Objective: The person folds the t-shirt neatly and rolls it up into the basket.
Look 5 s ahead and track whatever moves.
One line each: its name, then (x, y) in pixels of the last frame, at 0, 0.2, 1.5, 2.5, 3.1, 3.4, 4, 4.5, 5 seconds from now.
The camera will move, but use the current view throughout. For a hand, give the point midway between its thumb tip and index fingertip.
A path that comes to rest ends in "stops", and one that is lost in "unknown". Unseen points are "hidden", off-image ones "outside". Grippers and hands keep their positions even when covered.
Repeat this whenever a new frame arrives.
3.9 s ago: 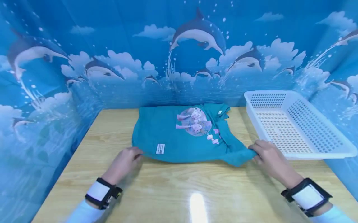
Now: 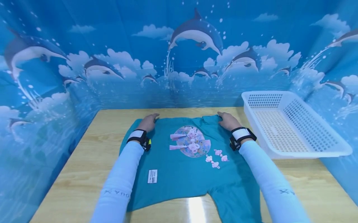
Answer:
teal t-shirt: (189, 159) (189, 159) (190, 170) (189, 171) (189, 161) (189, 159) (189, 154) stops
left hand: (155, 118) (155, 120) (146, 151) (140, 150) (139, 120) (143, 116) (144, 113) (150, 119) (146, 148)
right hand: (218, 116) (218, 119) (223, 143) (224, 149) (226, 108) (224, 103) (220, 90) (212, 112) (236, 136)

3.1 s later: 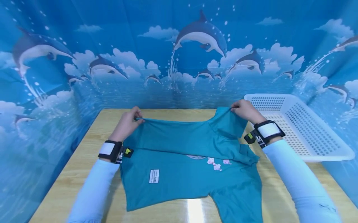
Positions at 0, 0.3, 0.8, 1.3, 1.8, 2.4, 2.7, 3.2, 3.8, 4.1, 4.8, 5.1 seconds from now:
left hand: (142, 119) (146, 116) (147, 113) (152, 118) (149, 148) (146, 155) (146, 155) (151, 149) (147, 148) (140, 171) (138, 203) (136, 198)
right hand: (229, 110) (227, 104) (223, 91) (215, 113) (238, 138) (238, 145) (237, 143) (230, 125) (229, 132) (246, 171) (245, 220) (249, 211)

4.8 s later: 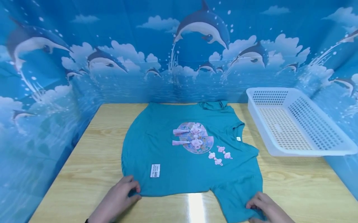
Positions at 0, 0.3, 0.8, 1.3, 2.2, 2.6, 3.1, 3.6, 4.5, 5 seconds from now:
teal t-shirt: (193, 151) (193, 151) (193, 151) (193, 153) (194, 146) (193, 144) (193, 144) (193, 144) (193, 157) (194, 158)
left hand: (139, 198) (137, 193) (134, 186) (129, 186) (140, 142) (145, 139) (145, 136) (153, 153) (152, 172) (151, 154)
right hand: (246, 214) (250, 206) (262, 195) (276, 192) (249, 135) (237, 133) (237, 126) (229, 151) (238, 175) (232, 156)

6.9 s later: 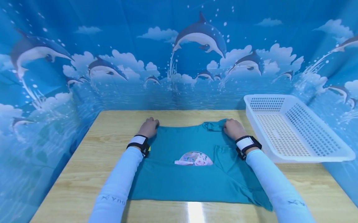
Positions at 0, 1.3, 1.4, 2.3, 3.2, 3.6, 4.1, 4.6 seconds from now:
teal t-shirt: (194, 164) (194, 164) (194, 164) (193, 172) stops
left hand: (157, 127) (151, 122) (150, 122) (146, 147) (146, 171) (147, 175) (137, 142) (137, 146)
right hand: (225, 130) (231, 114) (232, 115) (244, 150) (239, 187) (234, 199) (244, 145) (244, 144)

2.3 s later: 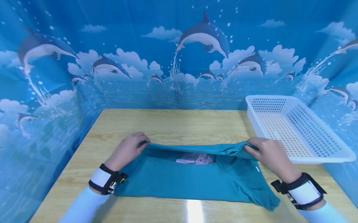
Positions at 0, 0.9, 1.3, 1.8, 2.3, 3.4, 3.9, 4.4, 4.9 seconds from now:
left hand: (149, 145) (148, 169) (149, 172) (139, 140) (139, 144) (166, 146) (170, 156) (146, 156) (150, 165)
right hand: (245, 149) (240, 186) (235, 198) (246, 145) (245, 144) (219, 154) (222, 160) (240, 167) (223, 181)

